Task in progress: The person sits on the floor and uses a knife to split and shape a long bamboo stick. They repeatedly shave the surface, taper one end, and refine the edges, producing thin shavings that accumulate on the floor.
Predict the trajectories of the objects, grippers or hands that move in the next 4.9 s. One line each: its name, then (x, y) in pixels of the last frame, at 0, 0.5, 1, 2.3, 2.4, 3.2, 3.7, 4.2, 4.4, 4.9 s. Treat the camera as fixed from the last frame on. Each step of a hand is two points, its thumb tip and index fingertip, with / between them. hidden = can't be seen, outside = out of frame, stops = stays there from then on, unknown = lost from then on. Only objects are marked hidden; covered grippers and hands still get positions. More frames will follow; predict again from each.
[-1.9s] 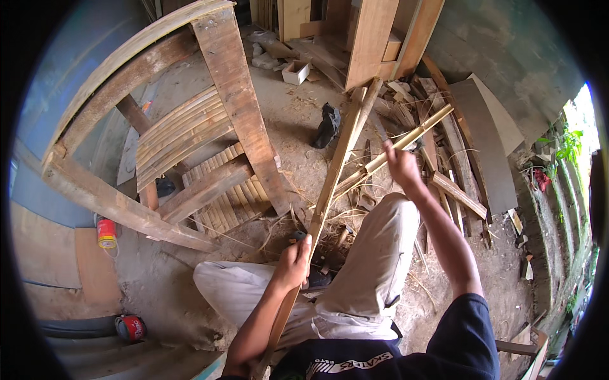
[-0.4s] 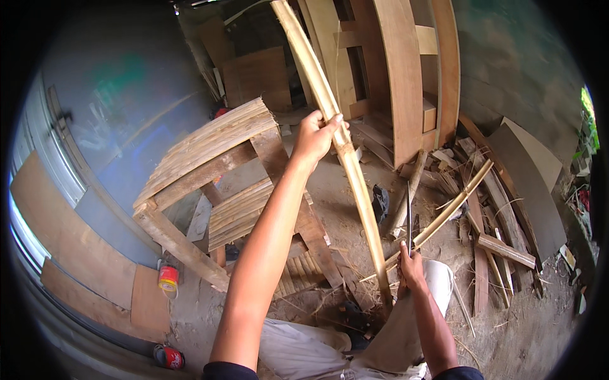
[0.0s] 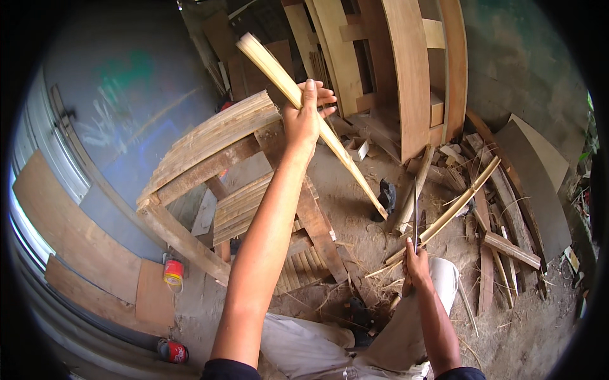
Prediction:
long split bamboo strip: (324, 131) (276, 159) (285, 159) (303, 197) (303, 198) (306, 193) (294, 201) (298, 204) (304, 204) (306, 205)
long-bladed knife: (416, 220) (404, 217) (359, 230) (363, 227) (361, 228) (318, 207) (353, 224) (371, 230) (371, 233) (367, 241)
left hand: (309, 82)/(321, 87) (212, 122)/(249, 129) (234, 128)/(258, 113) (198, 153)/(235, 146) (195, 155)/(232, 147) (193, 161)/(233, 158) (183, 172)/(219, 170) (182, 178)/(218, 175) (186, 175)/(220, 174) (220, 191)/(269, 189)
right hand: (409, 239)/(406, 257) (406, 241)/(402, 260) (352, 260)/(349, 261) (365, 241)/(365, 260) (364, 243)/(365, 261) (338, 238)/(335, 259) (354, 237)/(355, 254) (374, 241)/(374, 257) (370, 242)/(373, 257) (370, 255)/(367, 271)

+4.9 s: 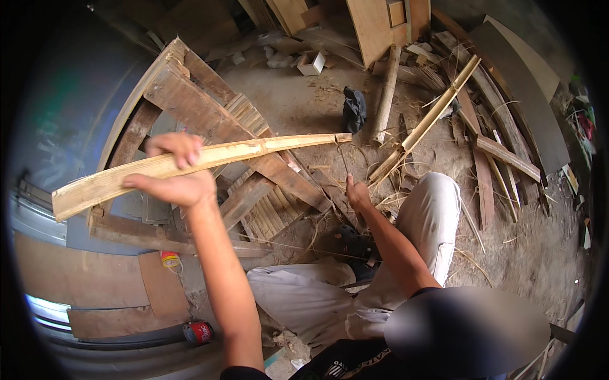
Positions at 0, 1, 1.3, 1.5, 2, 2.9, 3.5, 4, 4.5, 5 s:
long split bamboo strip: (226, 153) (218, 150) (220, 155) (221, 155) (222, 157) (218, 160) (205, 167) (203, 164) (201, 160) (188, 140)
long-bladed knife: (344, 160) (335, 192) (349, 196) (325, 188) (335, 193) (342, 191) (338, 208) (344, 210) (339, 213) (348, 211)
left hand: (117, 188)/(175, 153) (67, 136)/(109, 122) (66, 146)/(104, 130) (67, 138)/(105, 127) (71, 134)/(104, 134) (65, 150)/(106, 136) (58, 145)/(95, 139) (62, 129)/(100, 127) (70, 116)/(105, 125) (98, 123)/(147, 100)
right hand: (350, 175)/(352, 192) (342, 203)/(345, 226) (349, 206)/(347, 227) (338, 204)/(342, 227) (342, 207)/(348, 227) (351, 208)/(358, 218) (341, 218)/(348, 238) (345, 221)/(349, 240) (344, 223)/(346, 241) (354, 228)/(352, 245)

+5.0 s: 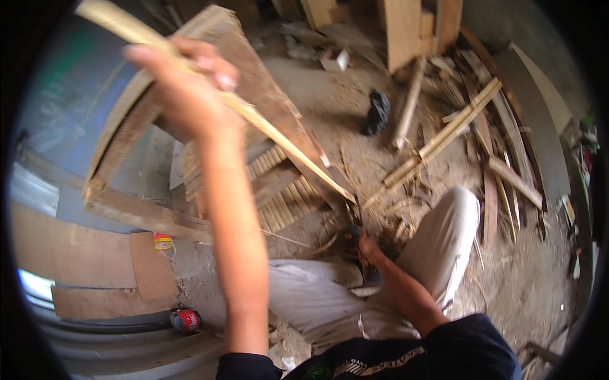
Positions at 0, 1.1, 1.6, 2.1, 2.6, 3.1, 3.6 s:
long split bamboo strip: (240, 107) (344, 34) (352, 88) (376, 179) (376, 188) (383, 197) (386, 204)
long-bladed knife: (359, 212) (440, 99) (440, 106) (363, 153) (375, 143) (403, 117) (454, 75)
left hand: (126, 61)/(195, 50) (356, 80)/(347, 86) (362, 97)/(364, 81) (383, 191)/(380, 178) (381, 210)/(384, 198) (378, 236)/(379, 215) (366, 263)/(369, 242)
right hand: (363, 229)/(358, 246) (436, 149)/(407, 168) (452, 124)/(433, 148) (397, 175)/(417, 180) (407, 174)/(424, 174) (425, 139)/(442, 143) (458, 88)/(470, 114)

